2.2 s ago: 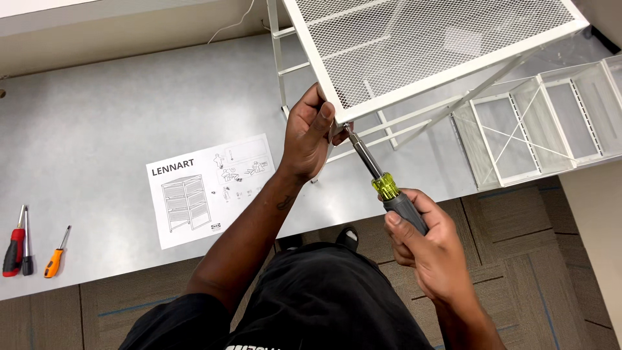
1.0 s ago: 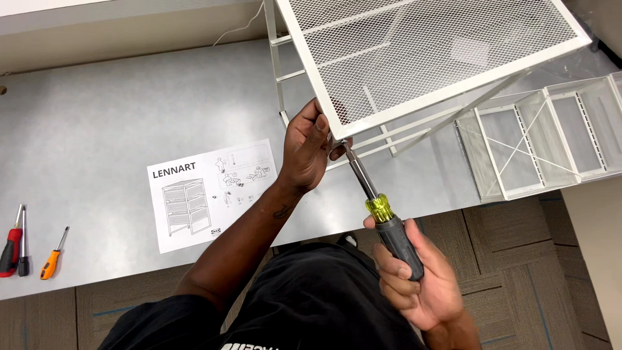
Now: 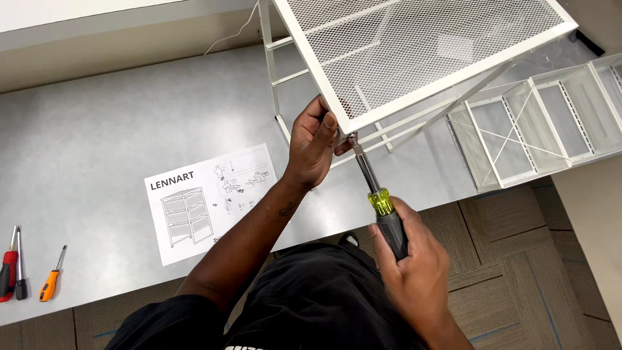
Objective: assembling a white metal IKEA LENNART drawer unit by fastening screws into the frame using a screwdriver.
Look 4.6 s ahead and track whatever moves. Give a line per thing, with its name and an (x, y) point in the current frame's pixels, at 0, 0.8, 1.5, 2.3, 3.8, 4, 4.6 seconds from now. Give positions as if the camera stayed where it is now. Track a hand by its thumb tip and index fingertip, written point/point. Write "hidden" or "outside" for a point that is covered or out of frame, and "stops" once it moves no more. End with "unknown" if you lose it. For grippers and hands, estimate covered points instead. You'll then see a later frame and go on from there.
gray and yellow-green screwdriver: (381, 202) (393, 198) (386, 200) (392, 194) (392, 197) (392, 198) (386, 198)
right hand: (374, 232)/(386, 203) (393, 228)/(417, 200) (408, 235)/(391, 231) (399, 233)/(427, 218) (393, 240)/(426, 217) (392, 238)/(424, 218) (387, 236)/(415, 212)

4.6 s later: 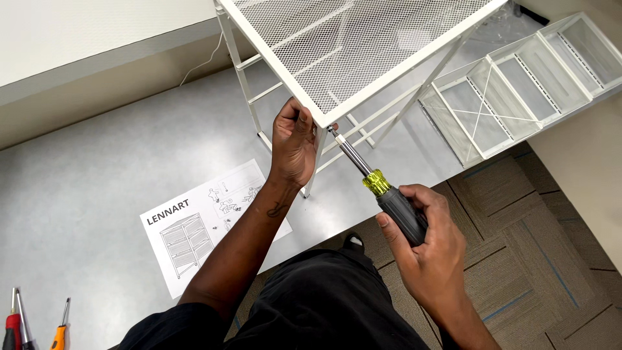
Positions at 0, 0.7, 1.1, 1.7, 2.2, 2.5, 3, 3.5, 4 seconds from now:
gray and yellow-green screwdriver: (376, 183) (376, 181) (375, 181) (386, 179) (384, 182) (383, 184) (383, 184) (370, 188) (419, 217)
white metal frame with mesh top: (357, 58) (357, 56) (357, 54) (357, 56) (355, 57) (355, 56) (354, 56) (355, 56) (338, 100)
right hand: (384, 218)/(405, 191) (384, 215)/(402, 191) (398, 206)/(381, 198) (397, 213)/(411, 194) (397, 215)/(398, 201) (386, 220)/(394, 199) (391, 219)/(406, 189) (383, 216)/(385, 195) (417, 231)/(418, 225)

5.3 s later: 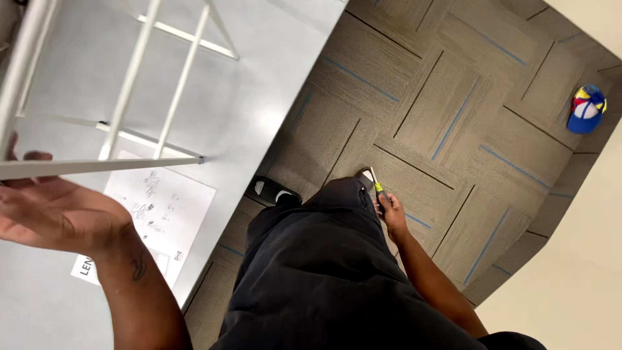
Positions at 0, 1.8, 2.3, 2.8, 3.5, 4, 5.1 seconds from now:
gray and yellow-green screwdriver: (378, 188) hidden hidden (391, 236) (333, 166) (305, 111) (286, 92)
white metal frame with mesh top: (92, 83) hidden hidden hidden outside stops
small silver screw: hidden (350, 140) (349, 155) (347, 175) (303, 140) (243, 85) (211, 77)
left hand: outside (348, 147)/(349, 140) (354, 138)/(351, 136) (346, 179)/(347, 178) (302, 134)/(307, 141) (228, 84)/(235, 81) (198, 77)/(203, 67)

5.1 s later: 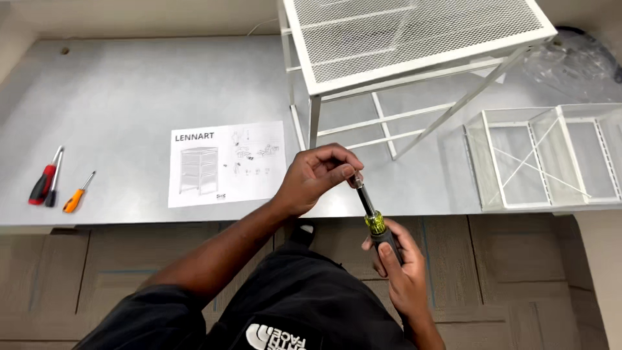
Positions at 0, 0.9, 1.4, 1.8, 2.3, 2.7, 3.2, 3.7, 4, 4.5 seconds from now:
gray and yellow-green screwdriver: (375, 224) (364, 194) (360, 165) (364, 166) (385, 178) (393, 182) stops
small silver screw: (356, 174) (341, 137) (336, 103) (341, 105) (358, 116) (366, 121) stops
left hand: (353, 170)/(359, 168) (315, 96)/(313, 72) (320, 97)/(319, 75) (333, 103)/(331, 79) (349, 113)/(345, 91) (356, 118)/(352, 97) (357, 120)/(354, 99) (357, 120)/(354, 100) (357, 126)/(356, 107) (356, 127)/(356, 108)
right hand: (384, 242)/(375, 219) (373, 216)/(365, 194) (367, 188)/(364, 168) (371, 186)/(372, 167) (383, 198)/(397, 175) (404, 207)/(404, 188) (414, 200)/(378, 209) (389, 217)/(389, 207) (404, 208)/(398, 215) (390, 219)/(402, 213)

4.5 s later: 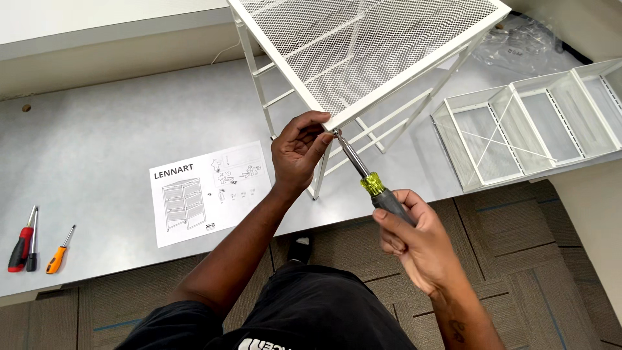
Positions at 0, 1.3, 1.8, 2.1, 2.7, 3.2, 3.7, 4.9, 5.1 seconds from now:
gray and yellow-green screwdriver: (372, 185) (369, 188) (371, 184) (369, 187) (365, 192) (366, 192) (370, 191) (358, 195) (353, 189)
white metal frame with mesh top: (362, 68) (360, 69) (360, 69) (358, 70) (359, 71) (359, 72) (363, 74) (370, 76) (368, 81)
small silver screw: (336, 132) (336, 134) (331, 132) (329, 133) (333, 136) (330, 136) (330, 136) (326, 132) (311, 127)
left hand: (329, 135)/(325, 118) (328, 138)/(327, 120) (325, 136)/(324, 119) (323, 138)/(323, 121) (325, 141)/(326, 123) (323, 142)/(322, 124) (325, 143)/(324, 126) (322, 144)/(318, 119) (316, 140)/(310, 115)
right hand: (377, 217)/(387, 208) (377, 209)/(375, 204) (370, 213)/(396, 198) (370, 215)/(397, 203) (388, 202)/(358, 210) (358, 222)/(388, 205) (366, 214)/(391, 198) (358, 213)/(361, 205) (368, 199)/(360, 211)

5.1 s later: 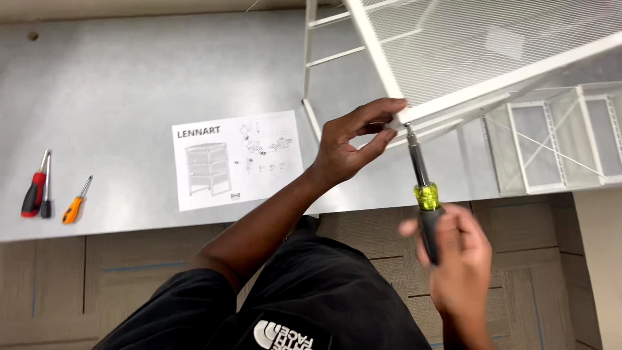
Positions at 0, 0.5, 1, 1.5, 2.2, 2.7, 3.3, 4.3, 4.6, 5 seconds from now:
gray and yellow-green screwdriver: (427, 196) (408, 195) (407, 191) (402, 185) (382, 200) (392, 200) (403, 203) (461, 194) (471, 187) (487, 176)
white metal frame with mesh top: (442, 63) (420, 70) (418, 65) (418, 62) (414, 39) stops
small silver screw: (406, 124) (387, 115) (377, 105) (371, 100) (328, 51) stops
small silver screw: hidden hidden hidden hidden hidden hidden (292, 165) (450, 149) (476, 135) (478, 123)
left hand: (393, 134)/(397, 105) (387, 128)/(391, 97) (379, 122)/(381, 92) (371, 119)/(375, 89) (270, 159)/(270, 152) (260, 157)/(262, 153) (288, 167)/(291, 166) (450, 145)/(450, 145) (476, 136)/(476, 132) (496, 106)/(503, 91)
right hand: (446, 213)/(429, 221) (430, 198)/(378, 206) (424, 202)/(386, 197) (423, 196)/(386, 190) (384, 210)/(366, 201) (391, 210)/(375, 200) (393, 212)/(387, 200) (455, 206)/(456, 183) (468, 198)/(455, 176) (482, 186)/(470, 164)

